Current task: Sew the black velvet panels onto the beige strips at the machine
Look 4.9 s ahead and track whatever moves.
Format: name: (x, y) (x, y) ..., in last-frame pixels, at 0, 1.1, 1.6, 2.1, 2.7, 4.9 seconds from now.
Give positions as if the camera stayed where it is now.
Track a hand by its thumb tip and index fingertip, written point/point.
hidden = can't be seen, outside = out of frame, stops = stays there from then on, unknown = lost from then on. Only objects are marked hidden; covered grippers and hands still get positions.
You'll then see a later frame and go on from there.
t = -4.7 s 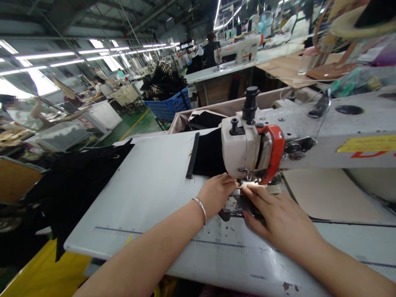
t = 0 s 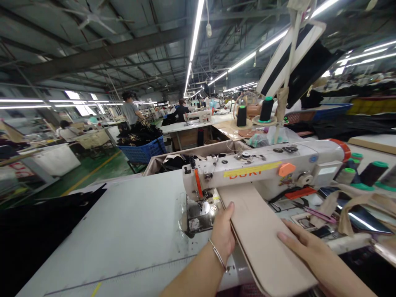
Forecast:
stack of beige strips: (259, 239) (238, 206) (242, 201) stops
beige strip: (260, 234) (243, 202) (240, 237) (210, 273) (213, 258) hidden
black velvet panel: (46, 235) (46, 235) (46, 235) (46, 235) (46, 235) (9, 226)
left hand: (235, 207)/(239, 204) (239, 241)/(238, 220) (210, 230)/(210, 219) (194, 251)/(196, 236) (205, 230)/(206, 218) (50, 208)/(48, 208)
right hand: (282, 233)/(274, 222) (250, 221)/(247, 209) unknown

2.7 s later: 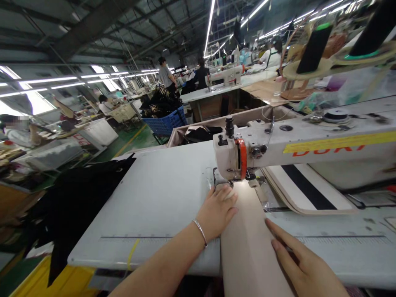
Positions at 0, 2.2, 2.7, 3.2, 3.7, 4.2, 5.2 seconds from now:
beige strip: (249, 243) hidden hidden (236, 219) (242, 240) (248, 251) (265, 249)
black velvet panel: (87, 202) (98, 192) (109, 203) (139, 222) (173, 228) (69, 282) (223, 254)
black velvet panel: hidden hidden (117, 184) (107, 201) stops
left hand: (238, 211)/(239, 198) (94, 172)/(92, 171) (119, 208)/(129, 195) (161, 214)/(166, 206) (200, 214)/(203, 200) (19, 180)/(66, 177) (226, 188)/(227, 190)

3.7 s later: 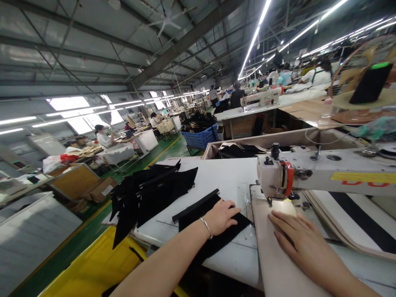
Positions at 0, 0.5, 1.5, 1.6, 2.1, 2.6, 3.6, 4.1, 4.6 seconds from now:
beige strip: (282, 260) (290, 272) (310, 273) (310, 274) (310, 276) (310, 273) (310, 270) (308, 264) (297, 235)
black velvet panel: (210, 229) (204, 220) (266, 253) (266, 254) (266, 254) (265, 246) (260, 249) (261, 243) (256, 218)
left hand: (237, 222)/(240, 210) (160, 167)/(170, 170) (264, 205)/(265, 207) (264, 204)/(264, 206) (263, 203)/(265, 204) (268, 217)/(275, 212) outside (282, 255)/(288, 233) (285, 265)/(291, 257)
right hand: (278, 236)/(269, 218) (278, 233)/(272, 215) (279, 229)/(273, 209) (279, 229)/(273, 210) (281, 230)/(274, 211) (282, 231)/(275, 215) outside unknown

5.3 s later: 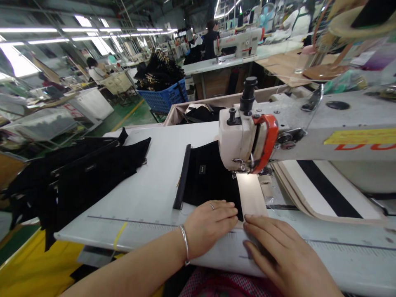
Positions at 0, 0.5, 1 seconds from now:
beige strip: (249, 186) (247, 180) (244, 175)
black velvet panel: (209, 176) (209, 161) (208, 148)
left hand: (233, 228)/(240, 222) (229, 201)/(237, 197) (228, 182)/(234, 181)
right hand: (252, 246)/(245, 226) (246, 219)/(240, 201) (242, 201)/(238, 183)

